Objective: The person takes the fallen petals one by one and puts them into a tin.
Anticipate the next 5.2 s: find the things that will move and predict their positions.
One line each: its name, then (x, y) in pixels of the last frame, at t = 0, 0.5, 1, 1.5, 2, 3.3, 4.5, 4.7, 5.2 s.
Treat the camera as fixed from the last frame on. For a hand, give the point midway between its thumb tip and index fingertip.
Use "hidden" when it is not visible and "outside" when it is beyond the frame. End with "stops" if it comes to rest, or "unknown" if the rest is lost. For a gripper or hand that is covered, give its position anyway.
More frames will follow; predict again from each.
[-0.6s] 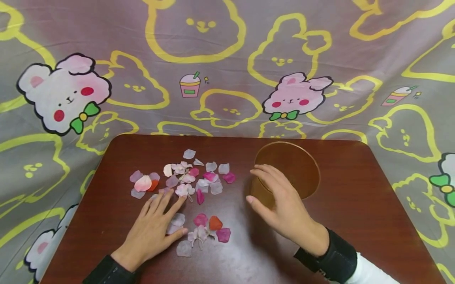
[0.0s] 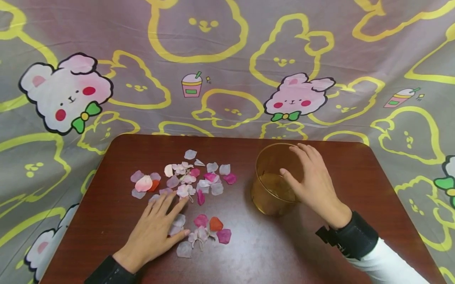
white translucent petal: hidden hidden hidden (163, 220) (164, 221) hidden (277, 185) (287, 193) (287, 193)
left hand: (181, 213) (180, 213) (175, 211) (164, 212) (159, 219) (178, 195) (263, 179) (262, 178) (218, 164)
right hand: (275, 159) (284, 150) (288, 153) stops

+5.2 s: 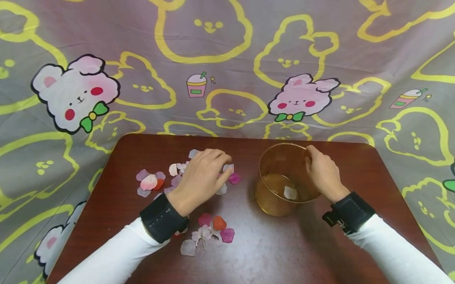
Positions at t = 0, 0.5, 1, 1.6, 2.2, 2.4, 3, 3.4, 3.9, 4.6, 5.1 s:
cream and pink petal: (149, 182) (149, 182) (149, 182) (150, 183) (150, 181) (152, 175) (172, 168) (198, 164) (242, 165) (281, 184) (272, 202)
left hand: (222, 164) (163, 180) (143, 186) (141, 189) (139, 185) (141, 178) (162, 167) (184, 165) (224, 163) (261, 179) (256, 183)

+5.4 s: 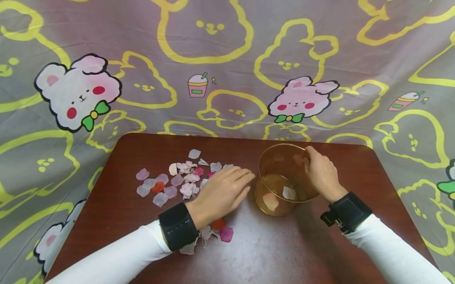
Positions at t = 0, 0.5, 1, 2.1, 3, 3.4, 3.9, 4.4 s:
mauve petal: (143, 174) (143, 174) hidden hidden (166, 162) (201, 157) (244, 167) (271, 179)
left hand: (241, 181) (195, 179) (153, 173) (131, 183) (159, 162) (193, 159) (234, 168) (261, 179)

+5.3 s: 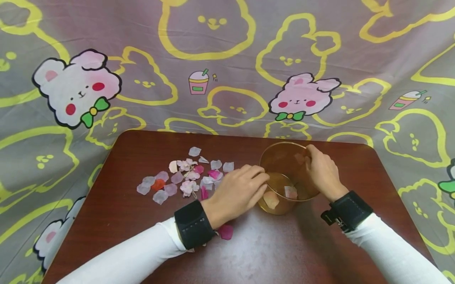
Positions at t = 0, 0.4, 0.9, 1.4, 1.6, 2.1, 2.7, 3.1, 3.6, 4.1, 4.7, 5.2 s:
pale lilac petal: (149, 181) (149, 181) (149, 181) (149, 181) (148, 182) (149, 181) (158, 162) (182, 156) (219, 157) (253, 164) (282, 185) (284, 192)
left hand: (256, 180) (216, 173) (157, 176) (143, 183) (142, 184) (139, 181) (147, 164) (170, 159) (207, 161) (238, 165) (262, 182) (266, 194)

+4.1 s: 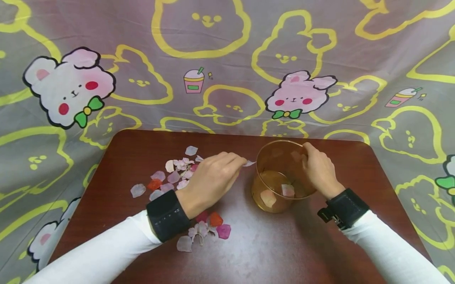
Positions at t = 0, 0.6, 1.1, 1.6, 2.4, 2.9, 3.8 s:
pale lilac petal: (250, 163) (278, 183) (281, 190) (275, 192) (266, 194) stops
left hand: (234, 164) (259, 181) (263, 193) (254, 180) (162, 173) (135, 185) (131, 192)

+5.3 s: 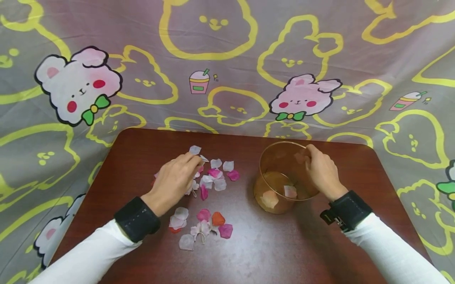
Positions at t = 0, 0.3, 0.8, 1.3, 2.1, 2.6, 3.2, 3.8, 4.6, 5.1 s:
pale grey-lavender petal: (201, 161) (222, 163) (260, 168) (285, 179) hidden hidden hidden hidden hidden hidden
left hand: (192, 166) (214, 166) (248, 169) (268, 179) (264, 179) (221, 168) (167, 176) (154, 194) (152, 199) (153, 190)

